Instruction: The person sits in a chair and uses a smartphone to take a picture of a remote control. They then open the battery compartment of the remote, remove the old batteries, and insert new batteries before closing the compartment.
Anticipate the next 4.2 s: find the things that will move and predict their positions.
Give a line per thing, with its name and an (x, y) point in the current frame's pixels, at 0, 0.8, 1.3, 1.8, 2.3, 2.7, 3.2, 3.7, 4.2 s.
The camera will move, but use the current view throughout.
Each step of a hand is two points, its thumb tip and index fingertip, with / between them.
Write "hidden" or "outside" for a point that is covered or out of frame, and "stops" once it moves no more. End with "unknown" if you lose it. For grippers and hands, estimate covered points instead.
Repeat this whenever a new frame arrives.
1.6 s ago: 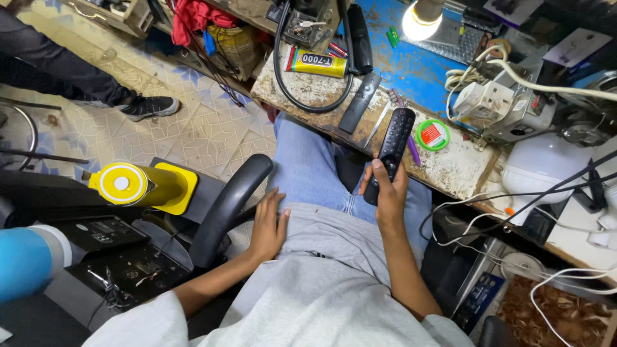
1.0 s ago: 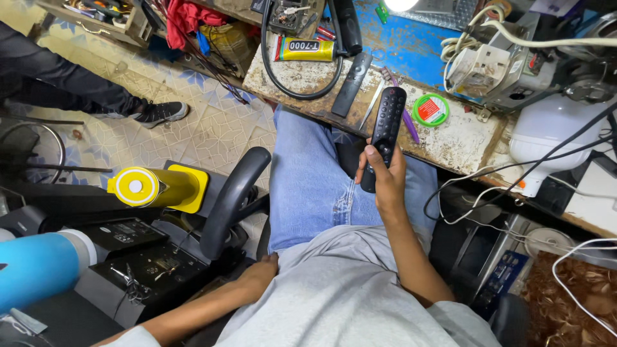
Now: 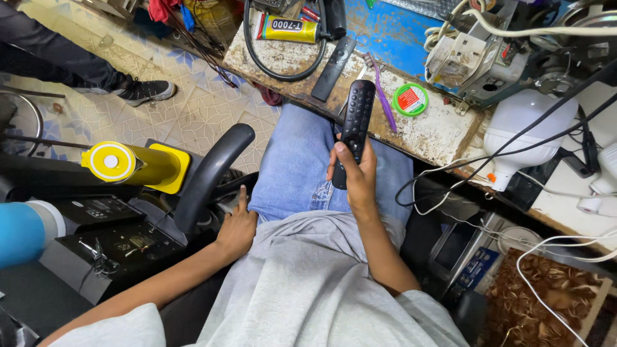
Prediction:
black remote control: (354, 133) (346, 133) (339, 134) (340, 136) (351, 142) (384, 156) (381, 158) (362, 154) (379, 163)
smartphone in maroon case: hidden hidden (256, 237) (253, 239) (247, 254) (238, 231) (320, 153) (316, 112) (310, 111)
left hand: (250, 232)/(249, 224) (261, 236)/(250, 239) (263, 251)/(247, 256) (263, 256)/(245, 263) (269, 256)/(253, 252) (253, 254)/(246, 225) (314, 183)/(340, 148) (284, 89)/(350, 97) (281, 78)/(340, 82)
right hand: (339, 148)/(339, 142) (332, 148)/(334, 142) (327, 150)/(328, 144) (327, 153)/(329, 147) (338, 158)/(339, 151) (372, 169)/(371, 164) (367, 168)/(368, 167) (353, 159)/(348, 168) (370, 169)/(365, 168)

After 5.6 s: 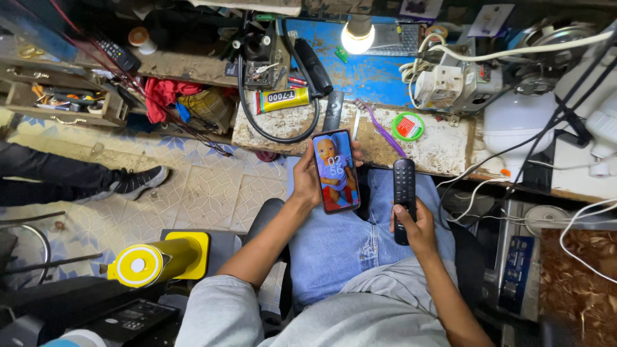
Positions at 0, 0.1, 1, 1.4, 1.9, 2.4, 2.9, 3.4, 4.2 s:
black remote control: (404, 200) (402, 203) (385, 178) (378, 190) (387, 188) (387, 182) (385, 170) hidden hidden
smartphone in maroon case: (336, 172) (335, 173) (337, 162) (340, 163) (360, 157) (350, 148) (352, 146) (369, 181) (368, 197)
left hand: (311, 140)/(352, 142) (308, 142)/(349, 142) (313, 135)/(356, 137) (317, 141)/(355, 133) (343, 152)/(370, 156) (326, 144)/(371, 153) (331, 144)/(368, 150) (353, 180)/(378, 183) (348, 194)/(382, 205)
right hand: (397, 210)/(394, 209) (395, 212)/(393, 212) (370, 189)/(370, 194) (365, 205)/(363, 199) (367, 202)/(370, 199) (383, 185)/(382, 181) (375, 174)/(375, 169) (383, 172)/(380, 185) (366, 186)/(361, 172)

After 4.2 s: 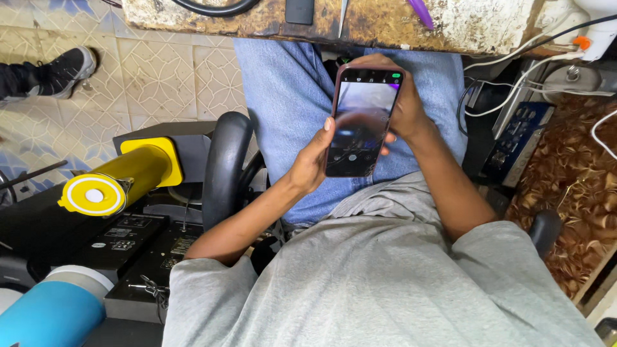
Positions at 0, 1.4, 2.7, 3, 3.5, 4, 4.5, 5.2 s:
right hand: (360, 103)/(352, 74) (343, 113)/(346, 80) (357, 90)/(350, 70) (345, 88)/(350, 69) (359, 86)/(343, 71) (353, 95)/(344, 73) (356, 97)/(344, 73) (356, 82)/(346, 74)

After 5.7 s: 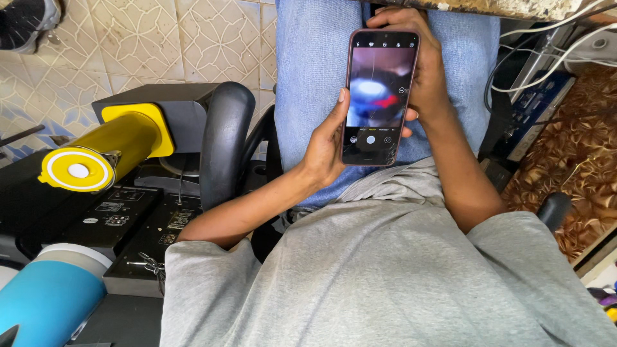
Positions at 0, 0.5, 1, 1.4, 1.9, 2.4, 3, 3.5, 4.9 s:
black remote control: hidden hidden hidden hidden (433, 39) (451, 61) (465, 60) (394, 30) (357, 17)
smartphone in maroon case: (380, 97) (379, 97) (378, 97) (378, 96) (333, 69) (357, 93) (349, 87) outside outside
left hand: (345, 94)/(401, 101) (345, 94)/(401, 103) (345, 94)/(402, 101) (343, 94)/(402, 99) (292, 76)/(367, 73) (319, 93)/(388, 92) (309, 87)/(375, 81) (144, 3)/outside outside
right hand: (379, 55)/(376, 40) (379, 51)/(374, 41) (380, 60)/(375, 38) (380, 62)/(373, 37) (442, 52)/(423, 23) (466, 67)/(463, 27) (490, 55)/(493, 24) outside outside

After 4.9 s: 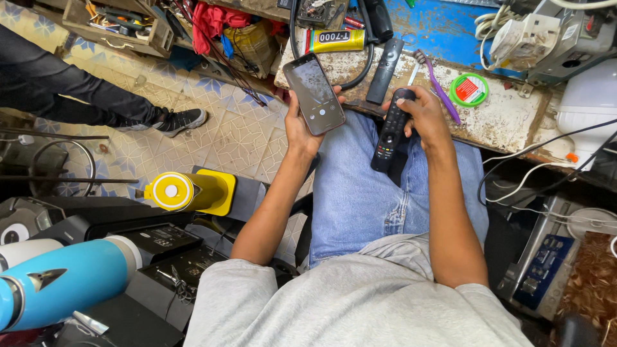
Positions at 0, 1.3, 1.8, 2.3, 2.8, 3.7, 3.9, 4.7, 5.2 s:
black remote control: (392, 129) (387, 134) (387, 135) (386, 135) (386, 135) (427, 124) (447, 103) outside outside
smartphone in maroon case: (314, 94) (314, 96) (314, 96) (314, 97) (314, 96) (349, 112) stops
left hand: (292, 95)/(325, 86) (285, 93)/(323, 84) (286, 94)/(323, 84) (287, 94)/(323, 85) (287, 93)/(323, 84) (332, 98)/(367, 113) (338, 96)/(367, 102) (334, 104)/(361, 106) (335, 104)/(363, 109)
right hand: (397, 106)/(396, 95) (397, 113)/(398, 105) (396, 113)/(396, 105) (396, 113)/(396, 105) (396, 113)/(396, 104) (434, 110)/(431, 96) (454, 91)/(449, 78) outside outside

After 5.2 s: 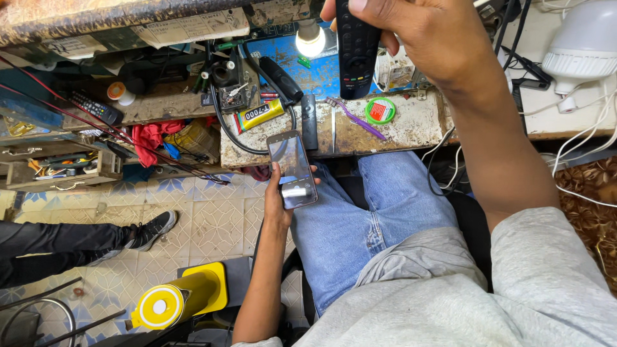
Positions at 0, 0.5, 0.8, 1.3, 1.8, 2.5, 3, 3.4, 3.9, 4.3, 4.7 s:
black remote control: (358, 43) (374, 98) (371, 143) (349, 147) (257, 143) (257, 145) (255, 145) (252, 146) (267, 149) (273, 146) (280, 145)
smartphone in maroon case: (292, 170) (351, 240) (365, 242) stops
red batteries: (269, 95) (269, 95) (269, 95) (269, 95) (269, 95) (262, 92) (258, 89) (304, 101) (317, 152) (311, 171) (307, 181)
left hand: (277, 169)/(303, 162) (357, 237)/(335, 236) (373, 236)/(350, 247) (373, 184)/(338, 142) (271, 147)/(273, 134) (266, 149)/(271, 132) (263, 148)/(270, 131) (253, 151)/(275, 136) (265, 150)/(286, 130) (269, 146)/(290, 128) (279, 145)/(297, 133)
right hand: (351, 3)/(334, 20) (373, 82)/(363, 66) (375, 132)/(369, 120) (350, 131)/(344, 119) (257, 93)/(248, 94) (258, 104)/(260, 101) (254, 98)/(254, 98) (295, 92)/(285, 95) (286, 160)/(287, 162) (286, 180)/(277, 173) (292, 185)/(288, 178)

